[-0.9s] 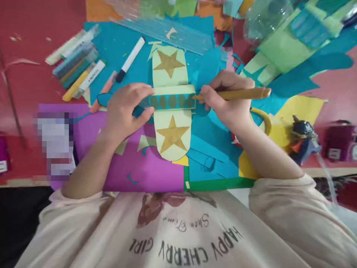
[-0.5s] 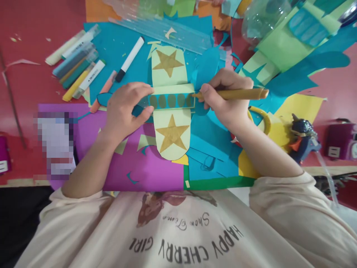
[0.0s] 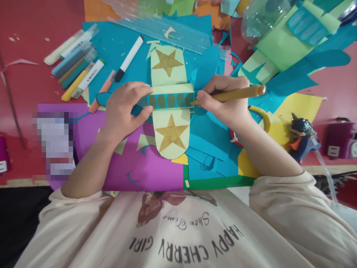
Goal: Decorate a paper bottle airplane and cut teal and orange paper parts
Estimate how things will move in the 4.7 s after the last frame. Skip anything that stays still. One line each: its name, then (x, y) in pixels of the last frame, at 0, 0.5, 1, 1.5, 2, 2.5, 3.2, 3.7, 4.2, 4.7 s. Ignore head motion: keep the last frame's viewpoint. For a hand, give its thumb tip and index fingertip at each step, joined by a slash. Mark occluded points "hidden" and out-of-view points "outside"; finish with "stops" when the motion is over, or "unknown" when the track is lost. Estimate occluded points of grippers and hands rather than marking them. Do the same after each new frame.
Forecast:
bottle airplane with star-decorated paper wings: (170, 100) (170, 100) (170, 101) (170, 101) (170, 101) (170, 101) (171, 100) (170, 102) (169, 101) (168, 92)
ochre yellow marker: (230, 96) (234, 91) (232, 95) (229, 96) (233, 93) (232, 93) (239, 91) (272, 88) (226, 100) (226, 104)
left hand: (150, 106)/(159, 90) (150, 106)/(160, 90) (150, 106)/(160, 88) (150, 106)/(160, 89) (150, 106)/(160, 90) (150, 105)/(159, 90) (152, 106)/(155, 94) (149, 107)/(154, 92) (147, 105)/(156, 91) (167, 126)/(176, 119)
right hand: (191, 92)/(206, 103) (200, 79)/(211, 99) (193, 89)/(208, 102) (192, 94)/(210, 104) (197, 84)/(213, 100) (201, 82)/(212, 101) (198, 84)/(210, 102) (250, 83)/(267, 56) (206, 105)/(221, 72) (201, 110)/(222, 76)

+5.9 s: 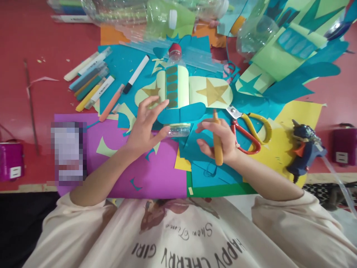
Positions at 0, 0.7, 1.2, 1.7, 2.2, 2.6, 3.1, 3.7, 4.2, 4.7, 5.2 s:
bottle airplane with star-decorated paper wings: (173, 89) (169, 97) (167, 117) (163, 120) stops
ochre yellow marker: (217, 139) (219, 117) (223, 115) (244, 122) (224, 130) (218, 133) (216, 135) (219, 134) (224, 134) (228, 132) (229, 133)
left hand: (169, 130)/(169, 103) (184, 160)/(193, 146) (157, 134)/(169, 122) (173, 142)/(178, 120) (176, 144)/(179, 123) (176, 143)/(179, 124) (176, 142)/(183, 123) (174, 142)/(182, 124) stops
right hand: (196, 143)/(198, 126) (192, 129)/(217, 94) (202, 122)/(215, 93) (234, 116)/(226, 95) (199, 125)/(202, 124) (194, 128)/(195, 129) (192, 128)/(194, 130) (196, 128)/(199, 131) (201, 126)/(205, 129) (206, 123)/(210, 129) (206, 123)/(209, 127)

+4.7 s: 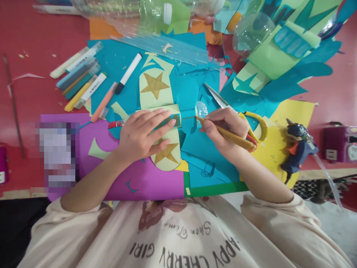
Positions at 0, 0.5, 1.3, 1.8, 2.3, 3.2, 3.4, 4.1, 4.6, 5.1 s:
ochre yellow marker: (225, 132) (226, 133) (220, 139) (211, 145) (245, 139) (217, 132) (217, 136) (223, 136) (219, 127) (223, 132)
right hand: (203, 123)/(206, 129) (203, 123)/(206, 127) (197, 130)/(200, 134) (190, 135)/(191, 139) (220, 129)/(212, 128) (194, 126)/(196, 131) (192, 129)/(196, 134) (196, 128)/(198, 133) (197, 120)/(197, 123) (199, 123)/(203, 129)

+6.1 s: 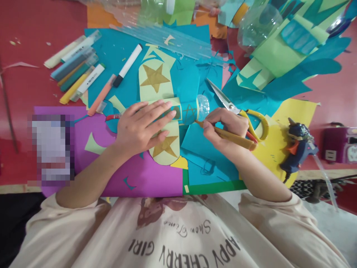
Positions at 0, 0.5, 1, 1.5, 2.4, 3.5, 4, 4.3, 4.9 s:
ochre yellow marker: (226, 134) (247, 135) (214, 131) (213, 131) (225, 134) (238, 129) (229, 131) (225, 131) (244, 131)
right hand: (202, 122)/(208, 133) (236, 125)/(210, 129) (194, 126)/(192, 123) (192, 124)/(189, 124) (203, 122)/(204, 135) (219, 121)/(205, 117) (203, 121)/(203, 121) (202, 121)/(203, 125) (220, 119)/(210, 123)

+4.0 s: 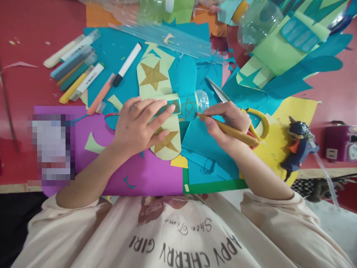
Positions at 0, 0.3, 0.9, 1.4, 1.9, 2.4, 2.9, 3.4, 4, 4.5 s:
bottle airplane with star-decorated paper wings: (159, 108) (159, 108) (159, 110) (160, 120) (160, 119) stops
ochre yellow marker: (229, 130) (225, 129) (244, 129) (224, 127) (225, 128) (224, 127) (225, 127) (223, 126) (214, 133) (215, 131)
left hand: (168, 132)/(177, 108) (168, 133)/(177, 110) (170, 136)/(177, 113) (174, 142)/(177, 123) (173, 140)/(176, 123) (172, 141)/(179, 121) (171, 141)/(176, 122) (172, 139)/(176, 121) stops
right hand: (203, 120)/(202, 120) (201, 120)/(202, 124) (219, 117)/(209, 122) (197, 118)/(200, 121) (198, 119)/(199, 124) (199, 117)/(199, 124) (200, 117)/(200, 125) (198, 116)/(199, 119) (190, 125)/(188, 126) (191, 123)/(188, 126)

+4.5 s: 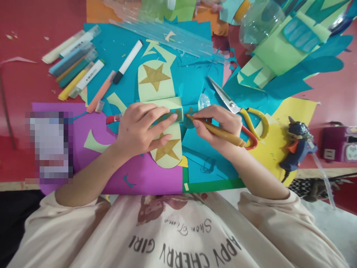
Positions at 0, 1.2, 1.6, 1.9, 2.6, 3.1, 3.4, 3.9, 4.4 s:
ochre yellow marker: (216, 130) (217, 131) (219, 131) (220, 131) (227, 118) (226, 113) (225, 116) stops
left hand: (171, 138)/(174, 119) (171, 138)/(177, 118) (171, 139)/(178, 119) (172, 138)/(176, 118) (169, 131)/(178, 112) stops
right hand: (192, 122)/(189, 125) (193, 123)/(192, 126) (194, 122)/(193, 126) (194, 122)/(193, 126) (201, 109)/(199, 116) (198, 104)/(199, 112) (196, 109)/(197, 117) (201, 105)/(200, 115) (199, 109)/(198, 118)

